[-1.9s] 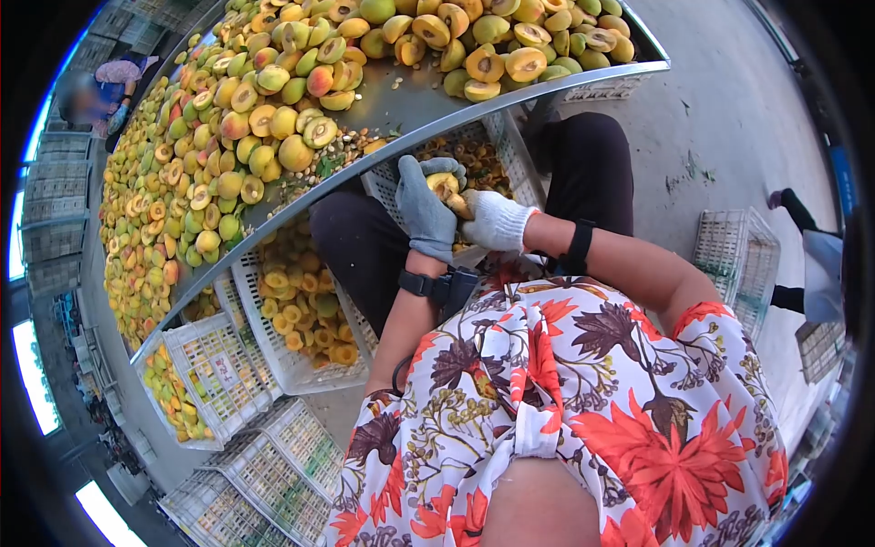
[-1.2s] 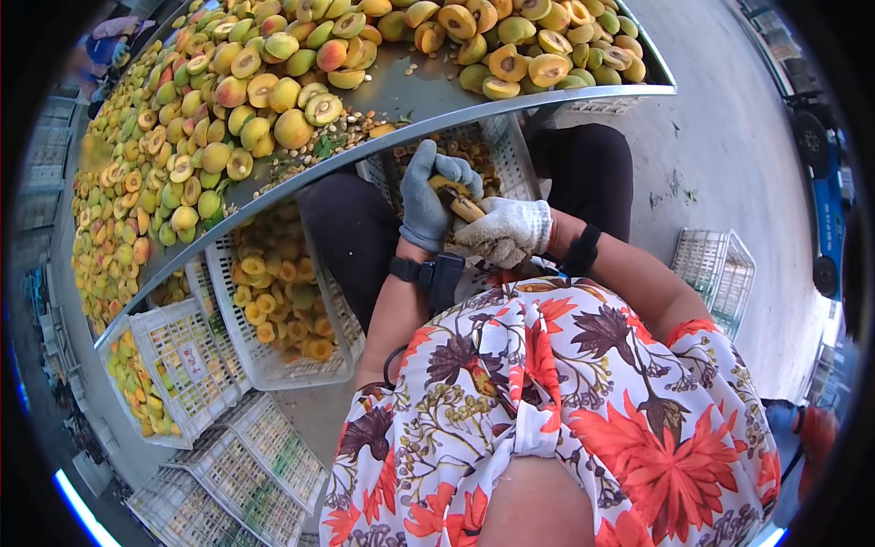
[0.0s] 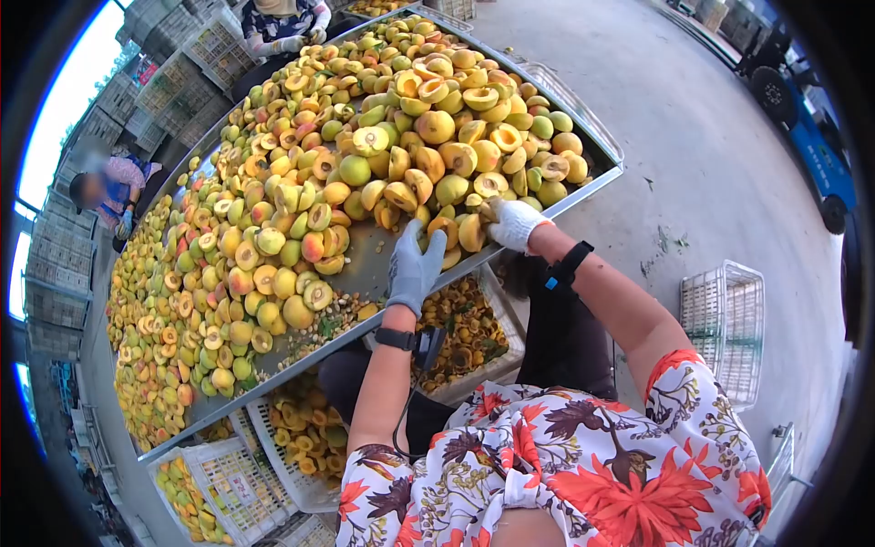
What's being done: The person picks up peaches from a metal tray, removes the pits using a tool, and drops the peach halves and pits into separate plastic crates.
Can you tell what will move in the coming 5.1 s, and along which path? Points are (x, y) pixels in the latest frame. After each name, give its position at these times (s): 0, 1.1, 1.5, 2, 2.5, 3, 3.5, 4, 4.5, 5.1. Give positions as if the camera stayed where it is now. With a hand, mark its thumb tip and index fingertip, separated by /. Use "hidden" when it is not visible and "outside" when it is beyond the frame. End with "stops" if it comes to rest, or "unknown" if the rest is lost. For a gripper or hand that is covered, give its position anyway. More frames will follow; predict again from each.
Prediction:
wooden-handled pitting tool: (487, 212) (457, 313) (453, 302) (461, 322) (411, 341) (406, 352) (391, 390) (384, 411) (412, 392) (442, 354)
orange peach half: hidden (368, 291) (376, 297) (356, 316) (385, 340) (377, 362) (361, 402) (358, 420) (390, 398) (424, 352)
left hand: (435, 239)/(416, 228) (334, 315)/(350, 306) (375, 296)/(359, 286) (331, 313)/(349, 294) (367, 333)/(382, 315) (387, 362)/(374, 345) (334, 382)/(365, 380) (323, 404)/(350, 409) (365, 385)/(388, 379) (396, 333)/(422, 333)
right hand: (491, 229)/(496, 217) (455, 334)/(463, 322) (442, 323)/(448, 312) (454, 342)/(464, 327) (418, 358)/(422, 338) (416, 370)/(414, 349) (400, 408)/(401, 385) (392, 433)/(391, 410) (415, 411)/(411, 389) (443, 378)/(440, 364)

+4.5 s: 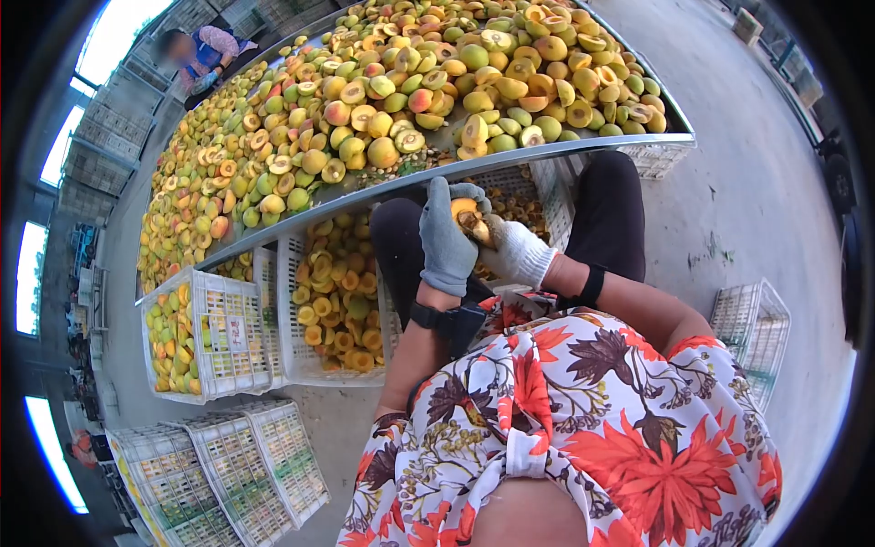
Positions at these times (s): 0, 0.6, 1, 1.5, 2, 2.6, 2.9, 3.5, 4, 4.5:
wooden-handled pitting tool: (480, 231) (516, 214) (520, 209) (526, 205) (525, 204) (527, 217) (527, 214) (529, 214) (548, 233) (539, 221)
orange peach half: (465, 213) (507, 190) (512, 186) (517, 180) (515, 181) (514, 193) (517, 193) (519, 196) (498, 192) hidden
left hand: (447, 188)/(470, 193) (487, 163)/(510, 174) (498, 161)/(520, 173) (501, 154)/(528, 166) (491, 156)/(522, 161) (496, 160)/(525, 181) (492, 163)/(528, 179) (495, 164)/(528, 176) (477, 153)/(513, 182) (404, 129)/(393, 126)
right hand: (476, 250)/(478, 231) (511, 233)/(509, 225) (516, 227)/(511, 216) (524, 222)/(519, 214) (517, 223)/(515, 227) (522, 238)/(524, 243) (517, 232)/(515, 235) (524, 235)/(526, 242) (550, 248)/(551, 250) (542, 235)/(545, 230)

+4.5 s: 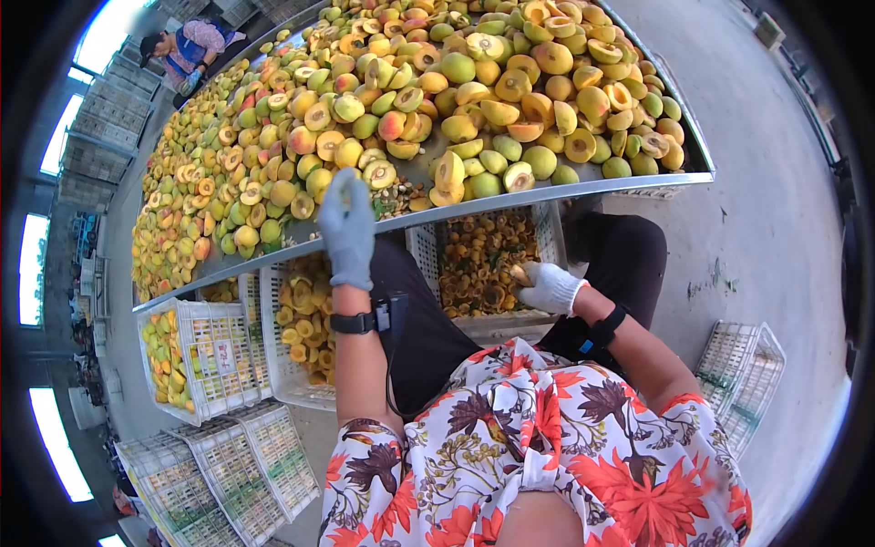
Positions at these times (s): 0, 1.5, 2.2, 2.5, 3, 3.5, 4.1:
wooden-handled pitting tool: (520, 275) (496, 277) (500, 289) (495, 283) (491, 290) (496, 294) (528, 271)
yellow peach half: (448, 171) (472, 274) (484, 282) (476, 271) (479, 269) (489, 265) hidden
left hand: (360, 183)/(351, 174) (443, 243)/(485, 239) (447, 238)/(494, 249) (442, 238)/(482, 238) (461, 230)/(493, 250) (468, 229)/(495, 240) (317, 221)/(304, 216)
right hand: (519, 294)/(526, 283) (501, 298)/(510, 278) (497, 315)/(505, 296) (490, 303)/(497, 288) (483, 316)/(484, 312) (484, 315)/(490, 302) (532, 292)/(535, 283)

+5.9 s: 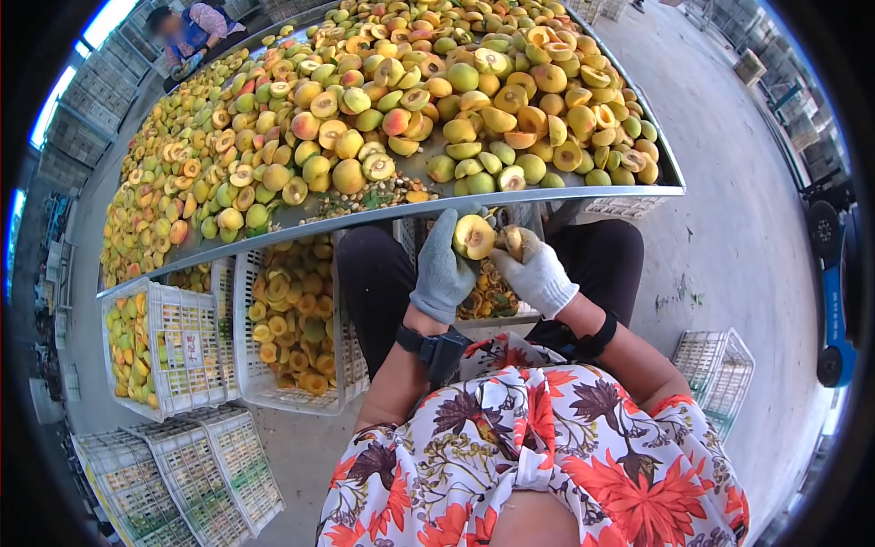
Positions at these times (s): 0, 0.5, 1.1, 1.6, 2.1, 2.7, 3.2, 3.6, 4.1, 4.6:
wooden-handled pitting tool: (513, 239) (497, 248) (497, 267) (493, 270) (489, 274) (495, 275) (495, 275) (503, 272) (519, 248) (539, 243)
yellow-green peach half: (473, 237) (463, 241) (481, 251) (483, 246) (488, 251) (492, 248) (490, 253) (459, 236) hidden hidden
left hand: (473, 239)/(475, 214) (445, 216)/(469, 211) (452, 217)/(489, 235) (454, 216)/(488, 227) (465, 205)/(496, 236) (471, 208)/(498, 234) (466, 210)/(491, 235) (429, 204)/(457, 212) (262, 250)/(255, 249) (448, 166)/(438, 148)
right hand: (494, 255)/(502, 240) (486, 265)/(498, 251) (498, 287)/(504, 263) (484, 292)/(486, 279) (480, 299)/(483, 294) (486, 297)/(489, 291) (485, 298)/(486, 305) (490, 288)/(493, 272) (509, 256)/(518, 241) (548, 250)/(548, 247)

